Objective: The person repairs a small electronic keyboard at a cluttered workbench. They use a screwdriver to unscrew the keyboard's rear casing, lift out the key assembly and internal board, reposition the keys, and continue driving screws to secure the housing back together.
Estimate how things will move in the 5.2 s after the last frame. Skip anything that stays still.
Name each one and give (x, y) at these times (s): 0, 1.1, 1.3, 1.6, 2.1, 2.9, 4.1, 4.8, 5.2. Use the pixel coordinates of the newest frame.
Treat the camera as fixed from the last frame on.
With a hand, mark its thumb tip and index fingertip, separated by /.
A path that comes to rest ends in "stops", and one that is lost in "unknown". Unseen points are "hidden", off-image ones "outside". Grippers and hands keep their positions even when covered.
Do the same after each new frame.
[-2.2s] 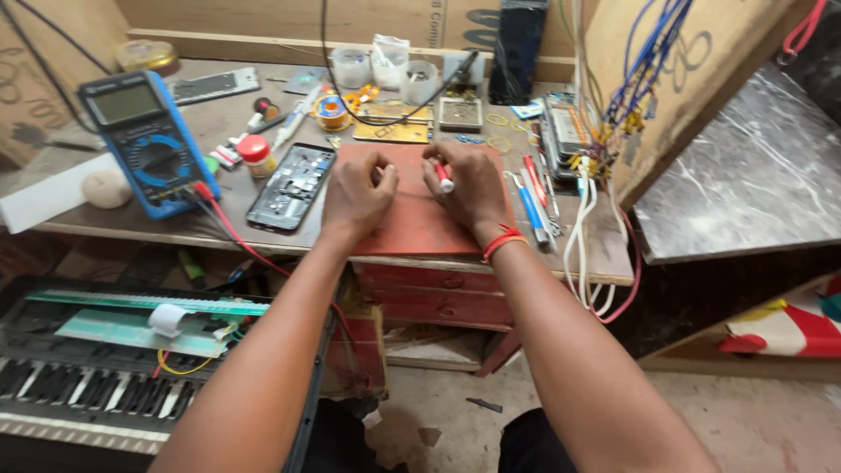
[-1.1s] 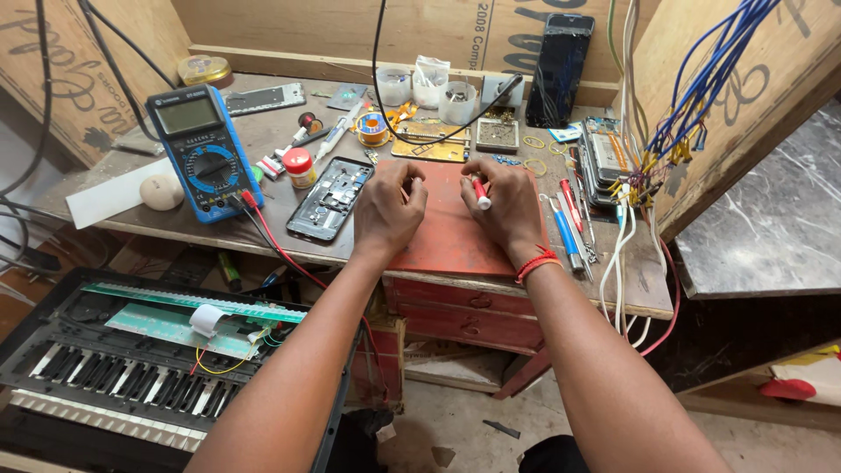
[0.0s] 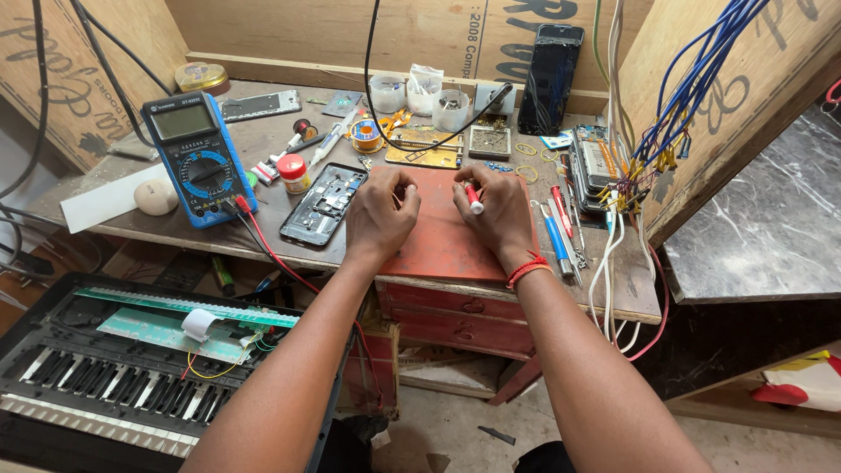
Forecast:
red-handled screwdriver: (472, 197) (501, 197) (509, 196) (492, 202) (490, 204) (490, 204) (489, 203) (494, 200) (496, 186)
left hand: (413, 187)/(408, 189) (438, 203)/(431, 205) (436, 200)/(432, 199) (448, 211)/(446, 199) (468, 230)/(453, 217) (469, 229)/(453, 189) (468, 225)/(451, 189) (475, 220)/(459, 184) (479, 201)/(463, 171)
right hand: (457, 187)/(460, 182) (492, 184)/(500, 179) (494, 180)/(496, 180) (476, 206)/(486, 200) (485, 209)/(486, 202) (478, 211)/(487, 203) (475, 212)/(485, 201) (479, 211)/(491, 199) (484, 194)/(494, 184)

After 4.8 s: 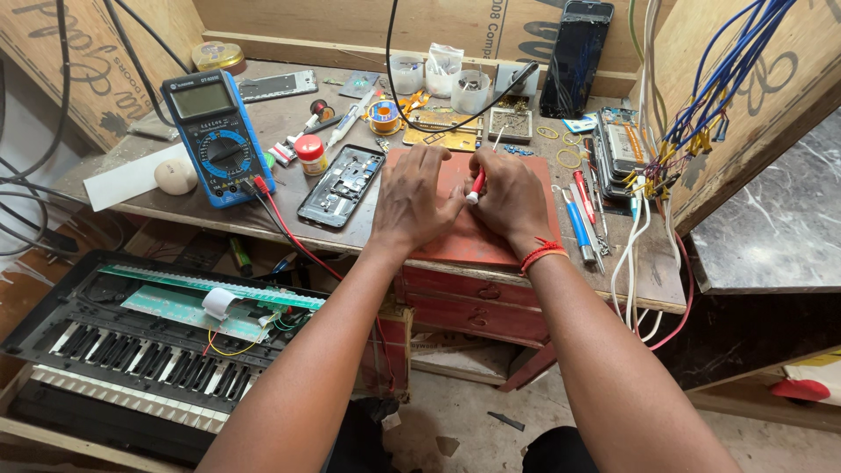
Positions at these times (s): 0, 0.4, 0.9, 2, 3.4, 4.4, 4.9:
red-handled screwdriver: (482, 172) (486, 159) (487, 149) (520, 156) (392, 273) (534, 157) (597, 104)
black keyboard casing with green circuit boards: (191, 330) (191, 330) (191, 330) (191, 330) (226, 277) (332, 210) (418, 145)
black piano key strip: (156, 356) (156, 356) (156, 356) (156, 356) (156, 356) (341, 243) (416, 174)
left hand: (462, 192)/(445, 155) (467, 174)/(451, 142) (469, 165)/(455, 132) (457, 149)/(446, 155) (432, 140)/(427, 152) (220, 205)/(209, 207) (230, 181)/(254, 179)
right hand: (467, 184)/(479, 171) (474, 167)/(484, 157) (475, 159)/(485, 147) (498, 127)/(503, 137) (377, 278)/(373, 285) (518, 178)/(519, 185) (583, 118)/(583, 128)

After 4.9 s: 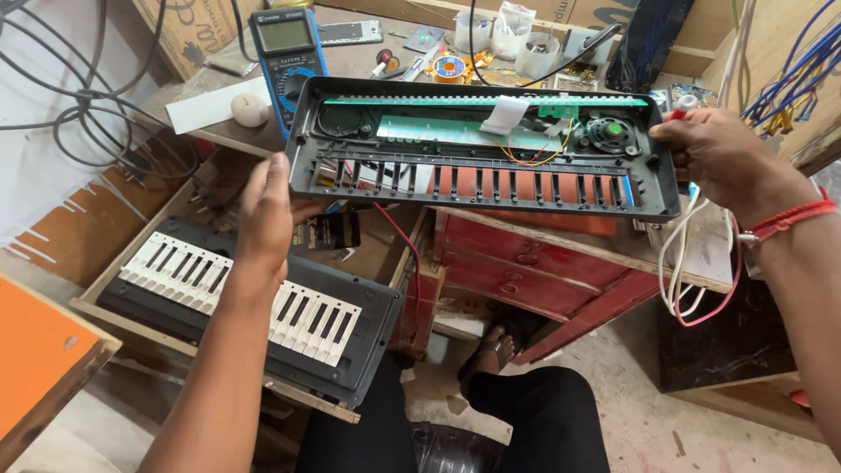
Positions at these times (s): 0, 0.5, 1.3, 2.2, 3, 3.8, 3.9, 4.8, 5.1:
red-handled screwdriver: (679, 113) (633, 121) (623, 136) (655, 152) (657, 155) (615, 192) (574, 234) (536, 239) (525, 242)
black keyboard casing with green circuit boards: (480, 147) (460, 148) (471, 160) (495, 162) (514, 167) (523, 190) (523, 190) (516, 180) (507, 178)
black piano key strip: (473, 179) (455, 177) (467, 189) (493, 190) (505, 193) (509, 216) (509, 216) (509, 209) (500, 208)
blue digital multimeter: (290, 66) (290, 66) (290, 66) (290, 66) (290, 66) (290, 66) (300, 101) (295, 93) (292, 91)
left hand: (276, 159)/(298, 157) (275, 156)/(309, 157) (304, 177)/(331, 176) (316, 155)/(352, 162) (338, 161)/(367, 181) (326, 182)/(292, 178) (333, 169)/(274, 147) (329, 146)/(266, 82) (318, 143)/(263, 79)
right hand: (659, 126)/(658, 138) (619, 135)/(613, 135) (639, 150)/(635, 144) (669, 169)/(666, 158) (667, 168)/(672, 160) (568, 222)/(602, 179) (527, 258)/(558, 208) (513, 244)/(510, 225) (511, 243)/(499, 226)

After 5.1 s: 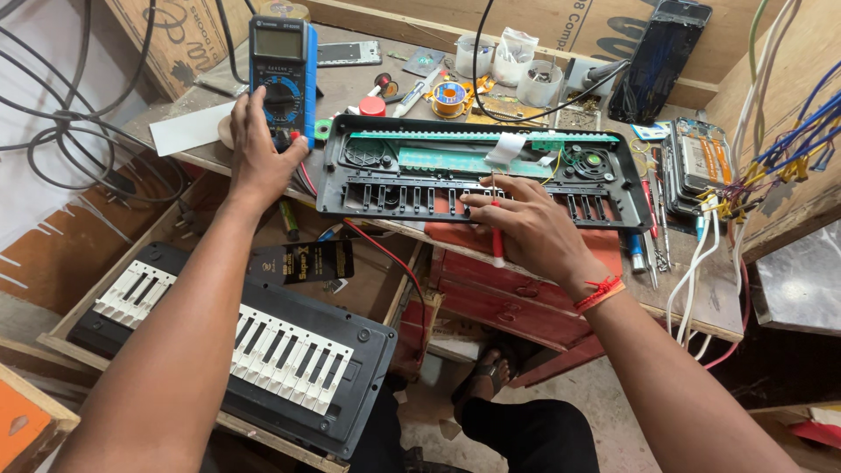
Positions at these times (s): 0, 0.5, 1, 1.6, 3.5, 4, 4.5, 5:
red-handled screwdriver: (497, 231) (503, 224) (505, 224) (504, 226) (620, 171) (630, 166) (582, 178) (590, 163)
black keyboard casing with green circuit boards: (481, 172) (485, 171) (482, 170) (480, 174) (500, 161) (503, 158) (510, 137) (510, 137)
black piano key strip: (473, 198) (478, 195) (477, 194) (478, 199) (491, 189) (498, 186) (499, 165) (499, 165)
blue digital multimeter: (282, 83) (315, 59) stops
left hand: (308, 139)/(258, 77) (291, 166)/(291, 165) (309, 174)/(327, 189) (316, 189)/(326, 193) (640, 403)/(621, 434) (488, 302)/(484, 275) (368, 151)/(355, 122) (342, 240)/(335, 243)
right hand: (484, 233)/(473, 216) (479, 227)/(484, 212) (480, 230)/(484, 212) (485, 227)/(484, 208) (603, 145)/(609, 148) (611, 139)/(614, 147) (541, 169)/(570, 149) (544, 156)/(574, 137)

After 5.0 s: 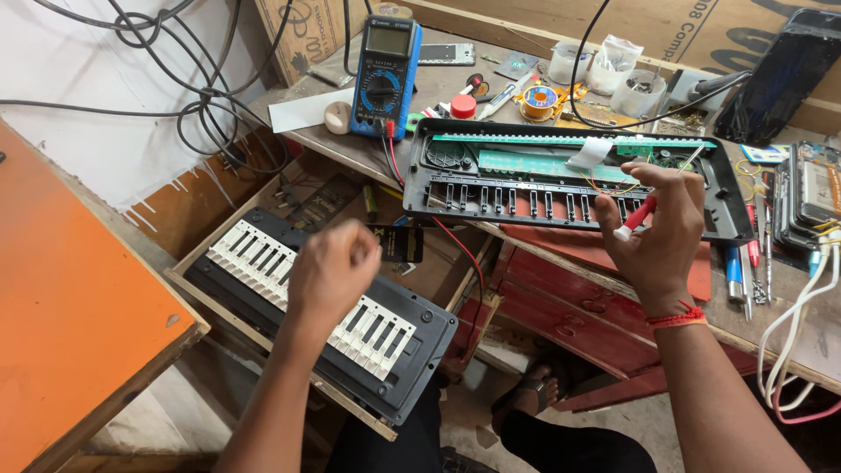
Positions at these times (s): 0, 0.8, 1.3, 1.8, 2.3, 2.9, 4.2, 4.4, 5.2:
red-handled screwdriver: (647, 208) (646, 197) (640, 191) (629, 209) (662, 191) (789, 155) (714, 156) (712, 157) (727, 137)
white piano key strip: (305, 298) (312, 283) (399, 230) (390, 176) (482, 137) (594, 159) (554, 164) (553, 167) (553, 136)
left hand: (375, 249)/(370, 251) (330, 314)/(332, 331) (386, 281)/(392, 292) (485, 228)/(491, 231) (561, 211)/(558, 219) (440, 154)/(422, 136) (431, 169)/(418, 158) (430, 170)/(416, 158) (421, 145)/(415, 137)
right hand: (594, 193)/(632, 178) (610, 183)/(629, 178) (607, 172)/(623, 166) (603, 178)/(605, 179) (633, 168)/(641, 155) (745, 140)/(762, 129) (671, 154)/(683, 145) (669, 157)/(681, 147) (687, 127)/(702, 118)

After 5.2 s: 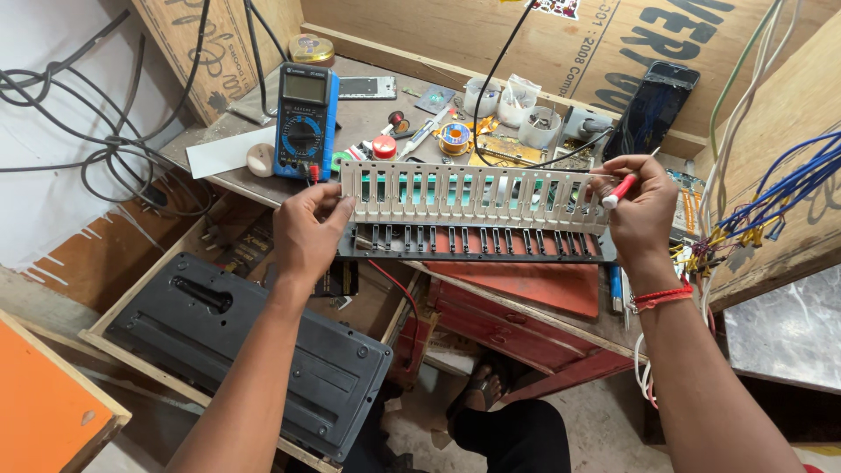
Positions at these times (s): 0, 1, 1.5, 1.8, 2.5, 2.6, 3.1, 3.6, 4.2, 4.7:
red-handled screwdriver: (627, 184) (619, 247) (521, 227) (525, 225) (549, 223) (555, 237) (511, 301) (515, 306) (533, 310) (529, 309)
white piano key strip: (474, 196) (464, 337) (455, 350) (454, 349) (454, 328) (453, 323) (461, 327) stops
black piano key strip: (473, 240) (473, 240) (461, 240) (462, 241) (452, 236) (448, 248) (442, 309) (446, 314) stops
left hand: (351, 199)/(345, 189) (328, 329)/(342, 315) (325, 348)/(338, 336) (324, 347)/(337, 334) (324, 341)/(335, 331) (330, 342)/(339, 334) (335, 350)/(345, 343) stops
right hand: (594, 174)/(606, 167) (590, 226)/(571, 216) (496, 251)/(515, 231) (501, 249)/(520, 231) (516, 243)/(544, 232) (515, 253)/(542, 245) (484, 312)/(508, 302) (485, 320)/(510, 306) (501, 320)/(523, 311) (498, 316)/(520, 310)

